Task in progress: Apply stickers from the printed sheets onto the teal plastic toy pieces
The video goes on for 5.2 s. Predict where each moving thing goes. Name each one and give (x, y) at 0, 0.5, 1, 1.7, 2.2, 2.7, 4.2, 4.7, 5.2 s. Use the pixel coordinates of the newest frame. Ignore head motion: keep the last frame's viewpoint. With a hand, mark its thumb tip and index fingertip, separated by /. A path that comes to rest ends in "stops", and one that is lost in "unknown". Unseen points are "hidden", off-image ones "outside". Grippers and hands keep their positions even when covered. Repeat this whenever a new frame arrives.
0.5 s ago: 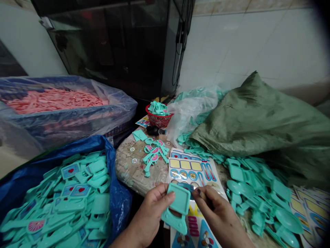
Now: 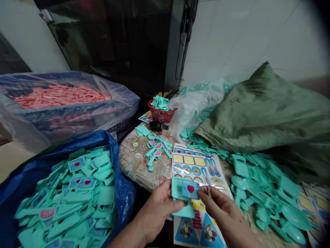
teal plastic toy monitor: (182, 196) (184, 198) (183, 200) (174, 205) (131, 195) (86, 184) stops
teal plastic toy monitor: (240, 166) (240, 166) (240, 166) (240, 166) (243, 166) (251, 157) hidden (175, 204) (176, 192)
blue sticker with red heart: (191, 189) (184, 191) (182, 191) (177, 198) hidden hidden hidden hidden hidden
colorful printed sticker sheet: (199, 195) (199, 195) (199, 195) (199, 195) (199, 195) (199, 195) hidden (323, 208) (323, 208)
left hand: (189, 205)/(189, 182) (190, 209)/(190, 185) (186, 198)/(188, 185) (181, 199)/(182, 203) unknown
right hand: (199, 191)/(196, 196) (192, 192)/(191, 199) (190, 193)/(195, 205) (179, 202)/(179, 208) (238, 172)/(241, 168) (255, 160)/(257, 168) unknown

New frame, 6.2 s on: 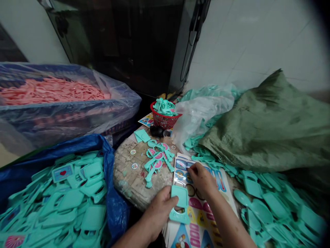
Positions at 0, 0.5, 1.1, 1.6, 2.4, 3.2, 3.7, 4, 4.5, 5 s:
teal plastic toy monitor: (179, 203) (179, 204) (183, 226) (184, 234) (178, 234) (80, 222) (28, 216) stops
teal plastic toy monitor: hidden hidden hidden hidden hidden hidden (252, 179) (264, 185) outside (177, 205)
blue sticker with red heart: (181, 163) (206, 158) (186, 216) (185, 221) (180, 223) (83, 218) (30, 214) stops
left hand: (183, 198)/(184, 193) (183, 199)/(183, 195) (170, 196)/(186, 199) (168, 207)/(189, 208) (179, 224)/(185, 217) unknown
right hand: (188, 168)/(190, 172) (212, 160)/(215, 170) (198, 220)/(203, 227) (196, 226)/(202, 233) (193, 233)/(199, 235) (229, 224)/(225, 231) (243, 183)/(251, 187) (263, 190)/(271, 202) (197, 234)/(180, 227) (202, 171)/(198, 173)

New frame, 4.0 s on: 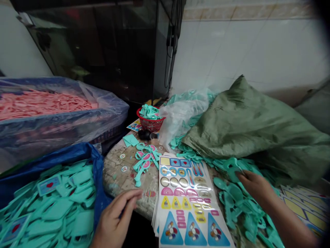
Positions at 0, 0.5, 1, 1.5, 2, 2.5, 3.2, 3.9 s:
teal plastic toy monitor: (234, 169) (170, 227) (163, 195) (166, 189) (165, 189) (165, 190) (169, 208) (168, 211)
blue sticker with red heart: (175, 162) (175, 162) (175, 162) (175, 162) (175, 161) (186, 170) (170, 198) (167, 201)
left hand: (138, 200)/(141, 194) (166, 206)/(171, 200) (159, 186)/(162, 187) (166, 180)/(166, 180) (167, 180)/(167, 180) (166, 181)/(168, 179) (160, 190)/(169, 191) (159, 193)/(166, 190)
right hand: (233, 173)/(240, 182) (178, 215)/(164, 212) (185, 164)/(182, 167) (183, 164)/(184, 167) (179, 162)/(184, 166) (193, 174)/(197, 180) (178, 200)/(185, 205) (177, 200)/(184, 206)

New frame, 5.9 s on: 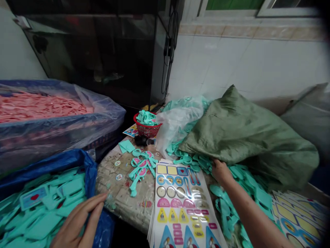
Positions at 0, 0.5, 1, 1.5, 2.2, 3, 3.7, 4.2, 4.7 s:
teal plastic toy monitor: hidden hidden (215, 172) (170, 219) (167, 196) (167, 197) (168, 196) (169, 198) (171, 204)
blue sticker with red heart: (183, 171) (183, 171) (183, 171) (183, 171) (183, 171) (183, 171) (182, 171) (187, 169) (196, 176)
right hand: (209, 162)/(210, 159) (202, 164)/(204, 159) (221, 172)/(216, 166) (191, 188)/(187, 188) (192, 174)/(191, 178) (191, 173)/(192, 177) (187, 175)/(192, 178) (191, 167)/(195, 174) (204, 181)/(208, 189)

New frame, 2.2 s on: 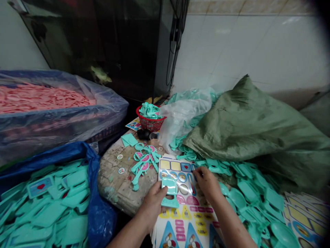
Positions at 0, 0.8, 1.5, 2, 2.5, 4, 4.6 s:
teal plastic toy monitor: (170, 192) (170, 193) (170, 192) (171, 194) (174, 202) (172, 223) (174, 233)
blue sticker with red heart: (186, 167) (186, 167) (186, 166) (192, 165) (202, 173) (201, 211) (177, 220)
colorful printed sticker sheet: (187, 208) (187, 208) (187, 208) (188, 204) (191, 207) (189, 215) (189, 215)
left hand: (170, 186)/(171, 183) (170, 187)/(171, 185) (171, 188)/(172, 186) (172, 189)/(172, 188) (173, 193)/(175, 190) (173, 225)/(177, 209) (181, 247)/(185, 215)
right hand: (196, 170)/(196, 174) (196, 169)/(196, 172) (191, 171)/(196, 175) (197, 163)/(200, 170) (211, 179)/(215, 188) (206, 213)/(199, 207) (184, 216)/(180, 214)

